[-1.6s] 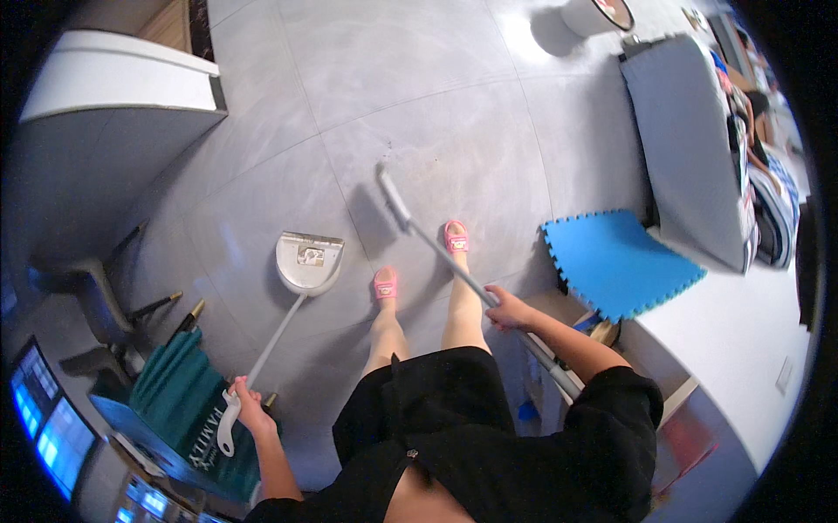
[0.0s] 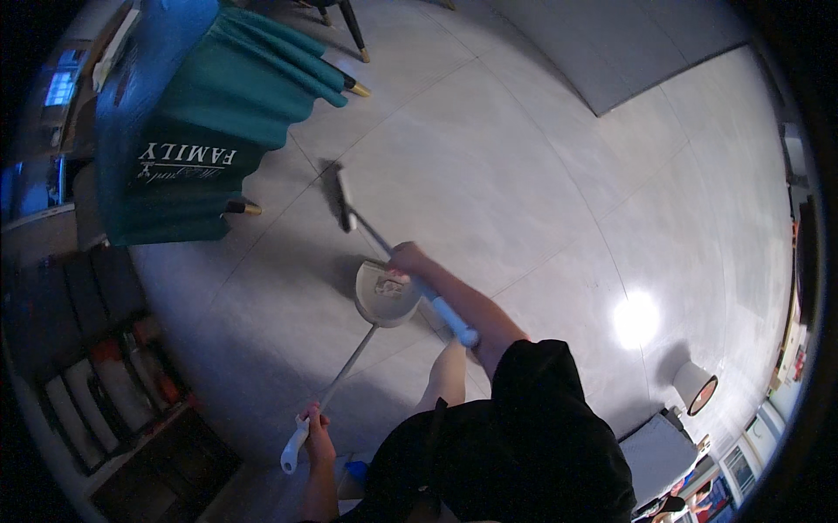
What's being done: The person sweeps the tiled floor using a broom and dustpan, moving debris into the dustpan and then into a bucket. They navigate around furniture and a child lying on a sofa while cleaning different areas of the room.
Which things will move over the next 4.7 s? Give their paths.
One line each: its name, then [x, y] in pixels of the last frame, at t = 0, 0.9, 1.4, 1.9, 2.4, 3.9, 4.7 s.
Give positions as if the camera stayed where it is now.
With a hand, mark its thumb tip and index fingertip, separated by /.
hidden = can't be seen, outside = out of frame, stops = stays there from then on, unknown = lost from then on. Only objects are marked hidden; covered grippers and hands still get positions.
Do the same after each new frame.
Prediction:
grey long-handled broom: [390, 251] [369, 220] [473, 188] [455, 116] [578, 244] [572, 197] [590, 197]
grey long-handled dustpan: [384, 307] [342, 292] [322, 244] [336, 179] [387, 163] [458, 138] [458, 138]
left hand: [313, 406]/[316, 406] [243, 381]/[247, 386] [211, 296]/[213, 305] [216, 219]/[215, 223] [275, 143]/[274, 150] [367, 115]/[364, 114] unknown
right hand: [401, 263]/[395, 254] [373, 236]/[372, 221] [469, 205]/[473, 203] [451, 128]/[454, 128] [570, 250]/[570, 256] [566, 199]/[572, 203] [589, 206]/[590, 205]

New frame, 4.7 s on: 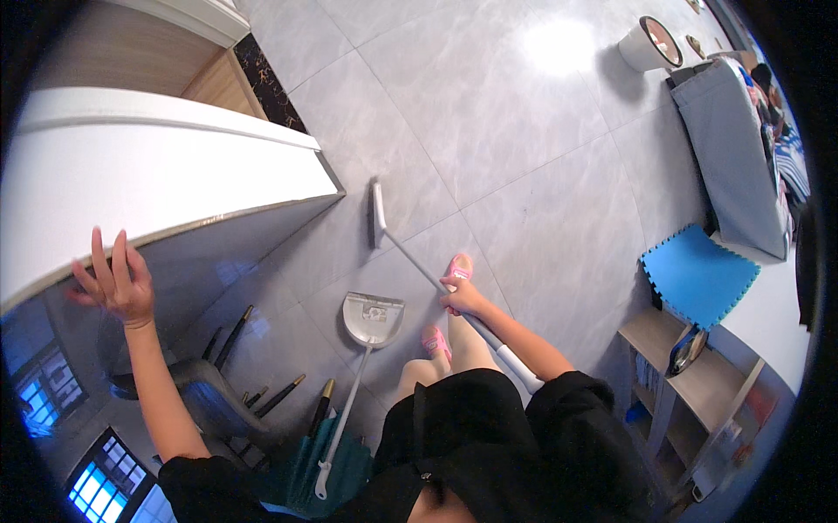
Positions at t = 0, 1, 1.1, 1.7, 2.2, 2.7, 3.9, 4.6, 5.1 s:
grey long-handled broom: [439, 286] [427, 162] [396, 148] [377, 152] [519, 238] [493, 267] [596, 291] [627, 267] [613, 309]
grey long-handled dustpan: [372, 331] [372, 331] [372, 331] [372, 331] [372, 331] [372, 331] [375, 338] [435, 294] [413, 201]
left hand: [127, 247]/[122, 231] [136, 287]/[123, 268] [135, 286]/[123, 264] [133, 283]/[121, 265] [129, 277]/[118, 258] [215, 407]/[219, 400] [343, 423]/[344, 419] [378, 404]/[376, 400] [364, 267]/[364, 268]
right hand: [448, 301]/[446, 279] [427, 172]/[429, 158] [398, 158]/[401, 147] [383, 159]/[387, 151] [519, 252]/[523, 241] [493, 274]/[498, 261] [596, 307]/[594, 289] [638, 286]/[627, 269] [610, 322]/[611, 315]

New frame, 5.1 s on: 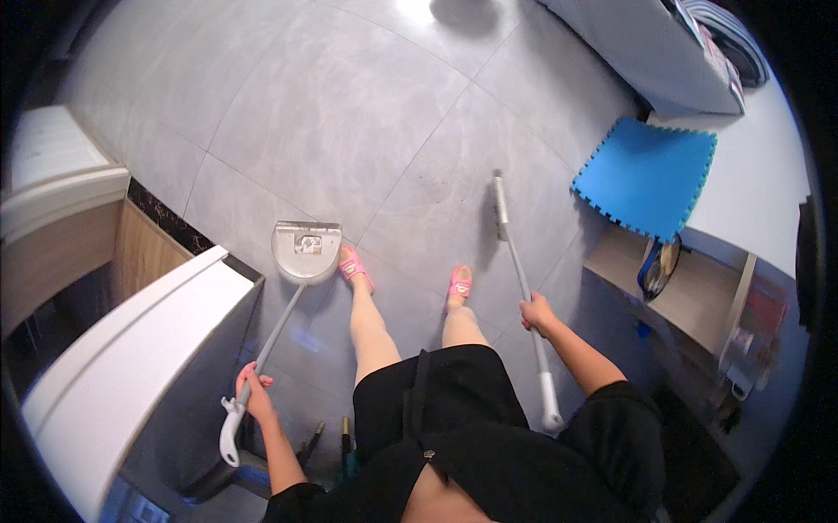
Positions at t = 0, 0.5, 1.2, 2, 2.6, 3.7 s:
grey long-handled broom: [524, 288] [371, 226] [360, 229] [434, 154] [434, 124] [566, 97]
grey long-handled dustpan: [306, 265] [281, 258] [283, 257] [283, 254] [292, 215] [305, 188]
left hand: [249, 370]/[253, 367] [213, 329]/[218, 328] [217, 339]/[218, 335] [208, 324]/[214, 323] [212, 292]/[219, 291] [210, 218]/[220, 227]
right hand: [520, 304]/[526, 292] [363, 240]/[361, 239] [350, 244]/[351, 246] [418, 167]/[419, 169] [433, 141]/[446, 132] [544, 93]/[545, 96]

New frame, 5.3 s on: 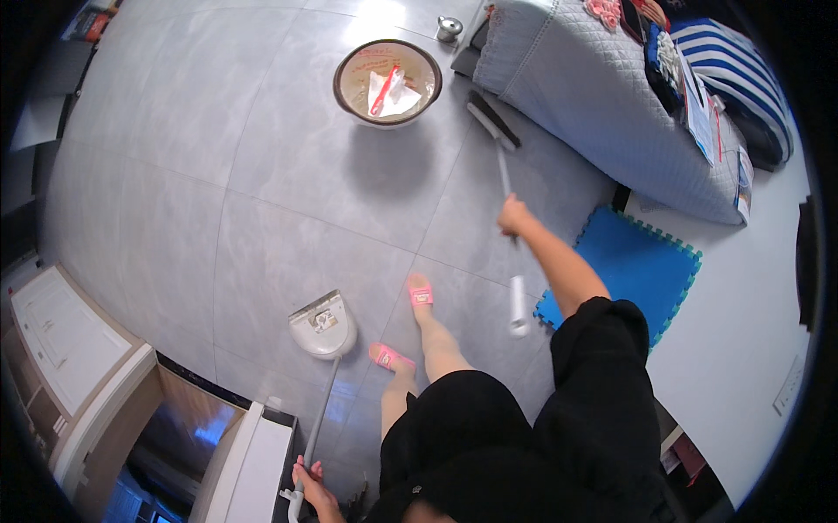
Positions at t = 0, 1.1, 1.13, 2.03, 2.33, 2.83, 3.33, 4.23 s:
grey long-handled broom: [507, 194] [354, 202] [356, 206] [416, 275] [414, 216] [445, 269] [311, 289] [307, 396]
grey long-handled dustpan: [327, 337] [315, 367] [313, 366] [319, 365] [323, 362] [314, 365] [320, 387] [338, 416]
white waste bucket with brown rim: [388, 84] [389, 95] [394, 97] [435, 153] [450, 147] [478, 172] stops
left hand: [295, 466]/[298, 459] [302, 472]/[305, 467] [301, 472]/[305, 466] [300, 465]/[303, 460] [303, 465]/[306, 460] [310, 469]/[313, 464] [341, 481]/[344, 476] [379, 489]/[384, 484]
right hand: [504, 220]/[518, 195] [342, 211]/[362, 193] [346, 215]/[365, 198] [416, 295]/[424, 266] [403, 222]/[411, 206] [438, 285]/[451, 263] [309, 296]/[309, 296] [315, 402]/[309, 390]

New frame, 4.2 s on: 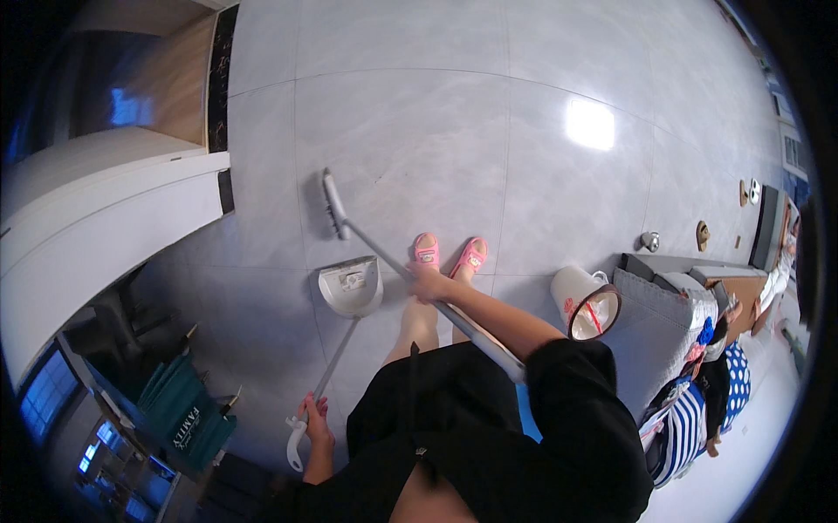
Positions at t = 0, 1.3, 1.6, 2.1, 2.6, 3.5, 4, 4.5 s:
grey long-handled broom: [403, 272] [343, 215] [453, 171] [329, 146] [390, 97] [213, 133] [217, 129] [238, 58]
grey long-handled dustpan: [352, 298] [327, 267] [307, 265] [280, 240] [239, 188] [173, 118] [171, 126] [160, 133]
left hand: [308, 399]/[310, 395] [293, 380]/[297, 375] [275, 374]/[279, 369] [254, 353]/[258, 348] [208, 296]/[195, 291] [144, 215]/[146, 219] [142, 214]/[142, 213] [140, 212]/[139, 212]
right hand: [413, 290]/[406, 270] [350, 221]/[352, 219] [453, 181]/[453, 180] [330, 167]/[333, 151] [390, 107]/[395, 100] [211, 140]/[216, 132] [219, 135]/[224, 129] [235, 65]/[248, 57]

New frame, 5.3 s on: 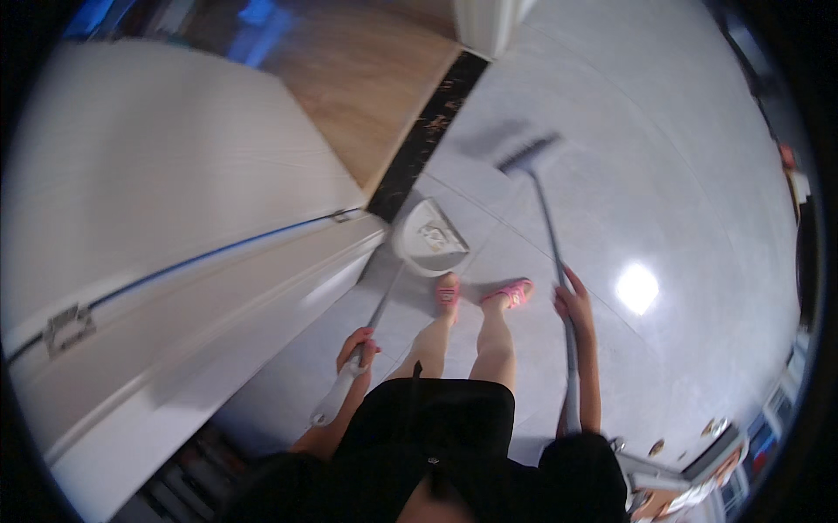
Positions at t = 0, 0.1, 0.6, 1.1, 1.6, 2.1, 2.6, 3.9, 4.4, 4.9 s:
grey long-handled broom: [558, 264] [527, 230] [561, 302] [595, 232] [559, 128] [623, 225] [583, 107] [623, 353] [609, 296] [595, 339]
grey long-handled dustpan: [424, 247] [433, 252] [440, 259] [492, 176] [525, 124] [552, 131] [547, 128] [559, 174] [556, 184] [556, 199]
left hand: [371, 342]/[369, 335] [369, 343]/[368, 336] [328, 302]/[329, 301] [379, 201]/[377, 204] [423, 116]/[419, 121] [462, 88]/[456, 95] [465, 108]/[462, 110] [515, 102]/[508, 104] [521, 113]/[513, 114] [527, 123]/[517, 126]
right hand: [556, 287]/[562, 266] [526, 242]/[530, 221] [556, 315]/[561, 304] [592, 248]/[594, 236] [559, 132]/[558, 130] [621, 235]/[620, 235] [584, 108]/[585, 109] [621, 353]/[617, 353] [607, 303]/[606, 299] [587, 359]/[589, 347]

